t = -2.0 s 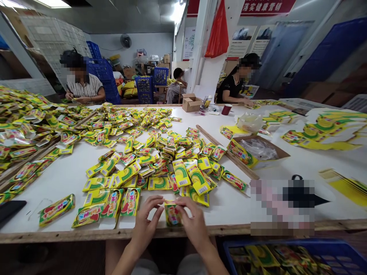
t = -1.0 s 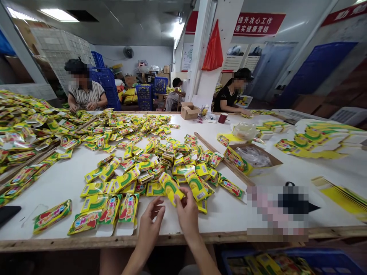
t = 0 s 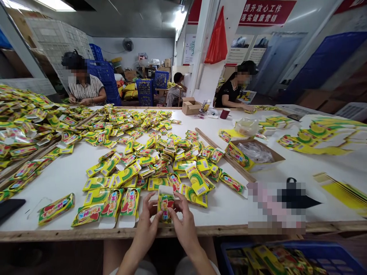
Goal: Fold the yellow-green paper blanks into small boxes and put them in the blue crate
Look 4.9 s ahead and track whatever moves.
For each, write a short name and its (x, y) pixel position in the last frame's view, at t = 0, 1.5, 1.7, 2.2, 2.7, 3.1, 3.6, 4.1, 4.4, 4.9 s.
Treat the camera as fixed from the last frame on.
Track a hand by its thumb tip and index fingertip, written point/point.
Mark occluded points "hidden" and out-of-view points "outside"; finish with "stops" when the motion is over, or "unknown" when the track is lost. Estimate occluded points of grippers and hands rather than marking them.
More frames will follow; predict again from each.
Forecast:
yellow-green paper box: (166, 205) (163, 212) (163, 212) (170, 213) hidden hidden hidden hidden hidden hidden
yellow-green paper box: (197, 180) (197, 180) (197, 180) (197, 180) (197, 180) (191, 185) (175, 192) (173, 197) (172, 200) (166, 195)
left hand: (162, 209)/(156, 193) (161, 199)/(163, 198) (161, 199)/(163, 198) (161, 206)/(163, 198) (163, 208)/(166, 203) (166, 206)/(168, 203) (173, 202)/(171, 192) (167, 202)/(166, 207) (165, 202)/(165, 207) (164, 203)/(161, 195)
right hand: (171, 207)/(173, 193) (167, 197)/(165, 199) (166, 196)/(165, 199) (182, 204)/(176, 204) (211, 199)/(213, 192) (196, 190)/(199, 187) (182, 200)/(184, 194) (176, 201)/(177, 195) (174, 203)/(172, 200) (172, 203)/(166, 202)

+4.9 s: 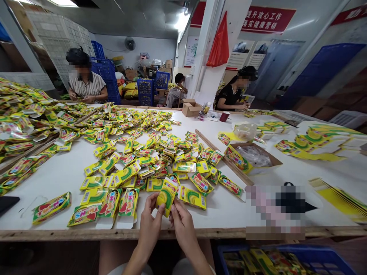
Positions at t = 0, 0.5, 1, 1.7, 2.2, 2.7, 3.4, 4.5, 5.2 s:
yellow-green paper box: (166, 196) (168, 208) (166, 209) (162, 214) (163, 212) (206, 224) hidden hidden hidden
yellow-green paper box: (192, 197) (192, 197) (192, 197) (192, 197) (192, 197) (192, 197) (184, 203) (169, 213) (169, 214)
left hand: (164, 204)/(161, 195) (171, 215)/(173, 199) (163, 208)/(161, 191) (161, 205)/(164, 200) (161, 199)/(163, 199) (158, 205)/(159, 197) (163, 207)/(162, 197) (164, 205)/(165, 200) (166, 201)/(168, 201)
right hand: (172, 205)/(166, 203) (172, 204)/(172, 192) (171, 205)/(173, 196) (167, 202)/(165, 200) (167, 197)/(166, 200) (206, 209)/(203, 211) (182, 204)/(182, 191) (173, 200)/(171, 198) (172, 200)/(169, 201)

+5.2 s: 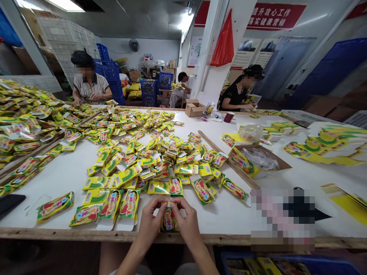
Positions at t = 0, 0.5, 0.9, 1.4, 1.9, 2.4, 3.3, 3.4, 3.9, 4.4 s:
yellow-green paper box: (169, 218) (205, 227) hidden hidden hidden hidden hidden hidden hidden hidden
yellow-green paper box: (175, 186) (175, 186) (180, 192) (181, 199) (188, 205) (197, 215) (196, 215) (197, 217) stops
left hand: (166, 203)/(168, 203) (166, 211)/(174, 205) (168, 199)/(185, 195) (178, 205)/(181, 200) (179, 203)/(180, 196) (189, 205)/(191, 201) (191, 203)/(191, 201) (191, 203)/(192, 202) (190, 203)/(191, 204) (191, 212)/(191, 209)
right hand: (172, 202)/(170, 203) (212, 216)/(206, 214) (241, 238)/(239, 240) (180, 213)/(183, 198) (192, 205)/(195, 198) (201, 202)/(197, 203) (194, 202)/(193, 201) (195, 201)/(193, 202) (195, 204)/(193, 204) (195, 210)/(193, 209)

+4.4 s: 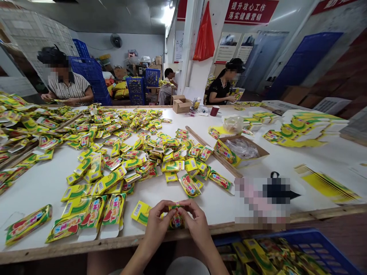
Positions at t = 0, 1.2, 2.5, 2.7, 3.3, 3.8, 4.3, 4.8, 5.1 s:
yellow-green paper box: (141, 213) (161, 220) (156, 216) (156, 216) (156, 216) (159, 219) hidden hidden hidden
yellow-green paper box: (114, 209) (114, 209) (114, 209) (114, 209) (114, 209) (114, 209) (113, 214) (135, 202) (153, 213)
left hand: (176, 209)/(176, 206) (158, 219)/(160, 204) (154, 208)/(156, 205) (152, 207)/(155, 201) (155, 203)/(156, 201) (153, 211)/(159, 207) (105, 221)/(124, 215) (131, 204)/(128, 191) (149, 211)/(147, 197)
right hand: (179, 207)/(178, 206) (182, 219)/(178, 217) (162, 202)/(157, 204) (163, 201)/(160, 197) (160, 199)/(158, 202) (164, 208)/(163, 208) (219, 219)/(219, 218) (163, 210)/(163, 201) (162, 213)/(162, 199)

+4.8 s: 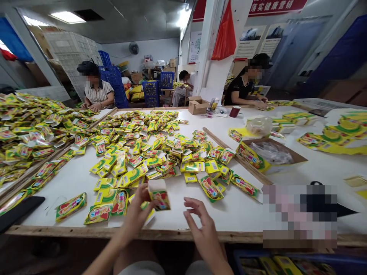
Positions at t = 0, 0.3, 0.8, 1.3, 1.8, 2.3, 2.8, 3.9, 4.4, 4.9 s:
yellow-green paper box: (159, 198) (175, 211) (176, 213) (176, 214) (177, 217) (177, 217) hidden hidden hidden hidden
yellow-green paper box: (147, 213) (147, 213) (147, 213) (147, 213) (147, 213) (147, 213) (142, 215) (174, 208) (171, 214) (170, 213)
left hand: (155, 200)/(152, 187) (172, 209)/(169, 195) (171, 201)/(171, 192) (174, 202)/(176, 201) (174, 202)/(176, 203) (175, 214)/(179, 208) (136, 216)/(152, 202) (170, 205)/(170, 200) (170, 205)/(173, 204) (170, 205)/(173, 206)
right hand: (187, 209)/(186, 201) (184, 212)/(184, 198) (182, 200)/(179, 195) (180, 202)/(178, 200) (180, 203)/(178, 206) (179, 209)/(177, 210) (273, 233)/(275, 233) (178, 202)/(175, 206) stops

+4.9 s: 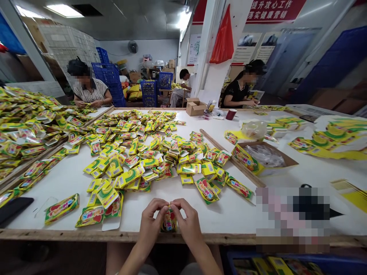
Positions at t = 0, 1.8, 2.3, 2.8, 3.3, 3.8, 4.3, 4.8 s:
yellow-green paper box: hidden hidden (117, 185) (151, 189) (173, 216) (174, 219) (174, 219) (289, 265)
left hand: (167, 207)/(170, 209) (53, 150)/(48, 147) (123, 181)/(125, 177) (146, 186)/(150, 186) (170, 209)/(173, 204) stops
right hand: (173, 205)/(170, 208) (178, 212)/(177, 207) (177, 210)/(176, 208) (176, 207)/(174, 203) (178, 203)/(175, 204) (177, 205)/(174, 205) (178, 205)/(175, 206) (274, 234)/(275, 234)

